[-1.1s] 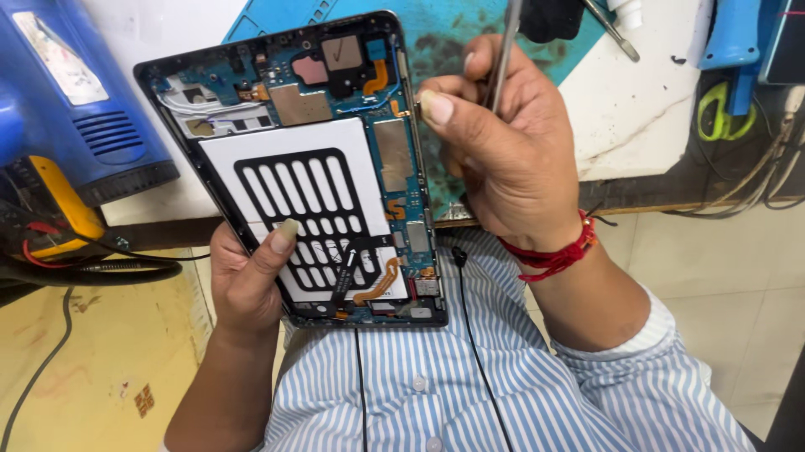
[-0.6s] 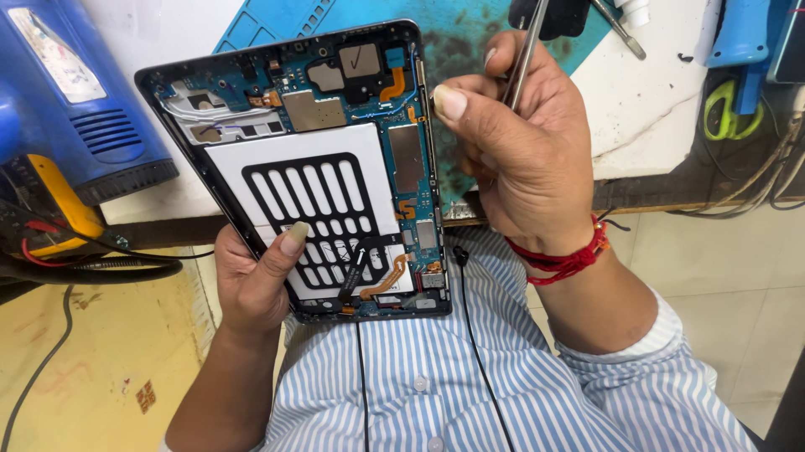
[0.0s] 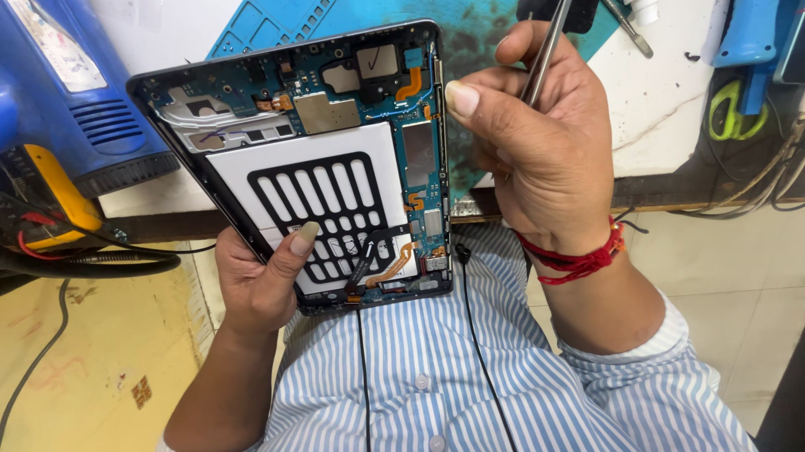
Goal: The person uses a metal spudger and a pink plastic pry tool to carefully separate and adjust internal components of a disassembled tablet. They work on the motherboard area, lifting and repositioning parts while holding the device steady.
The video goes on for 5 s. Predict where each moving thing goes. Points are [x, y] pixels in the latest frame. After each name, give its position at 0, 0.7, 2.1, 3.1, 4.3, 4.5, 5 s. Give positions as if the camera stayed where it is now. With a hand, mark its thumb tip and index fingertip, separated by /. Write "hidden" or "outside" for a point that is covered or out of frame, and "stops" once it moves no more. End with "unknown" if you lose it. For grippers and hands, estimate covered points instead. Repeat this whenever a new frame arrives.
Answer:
opened tablet with exposed battery and motherboard: [330, 177] [343, 186] [371, 185] [375, 164] [412, 129] [410, 123] [428, 132]
metal tweezers: [545, 54] [508, 58] [560, 57] [571, 84] [460, 1] [570, 13] [577, 84]
left hand: [306, 236]/[309, 222] [310, 238]/[322, 225] [334, 236]/[347, 223] [341, 224]/[358, 214] [348, 108]/[321, 44] [358, 119]/[316, 31] [377, 124]/[347, 58]
right hand: [471, 97]/[505, 59] [478, 97]/[477, 92] [514, 100]/[497, 107] [502, 117]/[503, 53] [447, 33]/[453, 16] [526, 23]/[535, 24] [533, 72]/[545, 85]

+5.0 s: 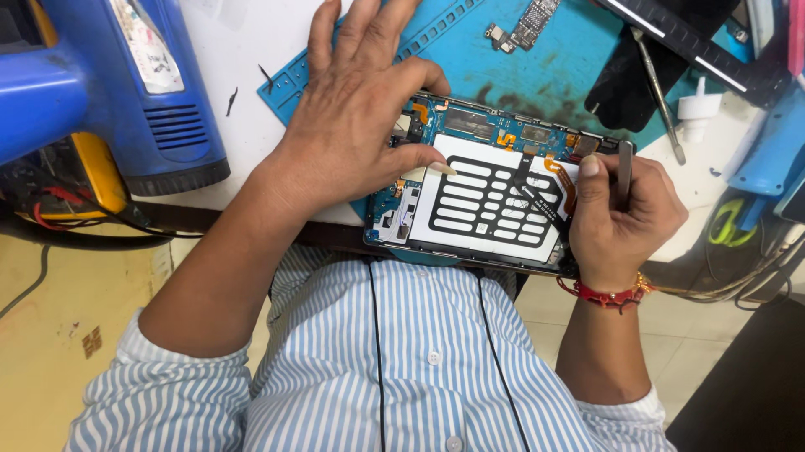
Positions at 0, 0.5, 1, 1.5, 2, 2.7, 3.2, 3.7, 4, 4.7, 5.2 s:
metal tweezers: [624, 178] [622, 179] [624, 180] [623, 175] [621, 171] [622, 168] [624, 168] [624, 163] stops
left hand: [444, 168]/[435, 103] [443, 164]/[436, 97] [444, 165]/[435, 102] [445, 165]/[432, 103] [441, 166]/[427, 90] stops

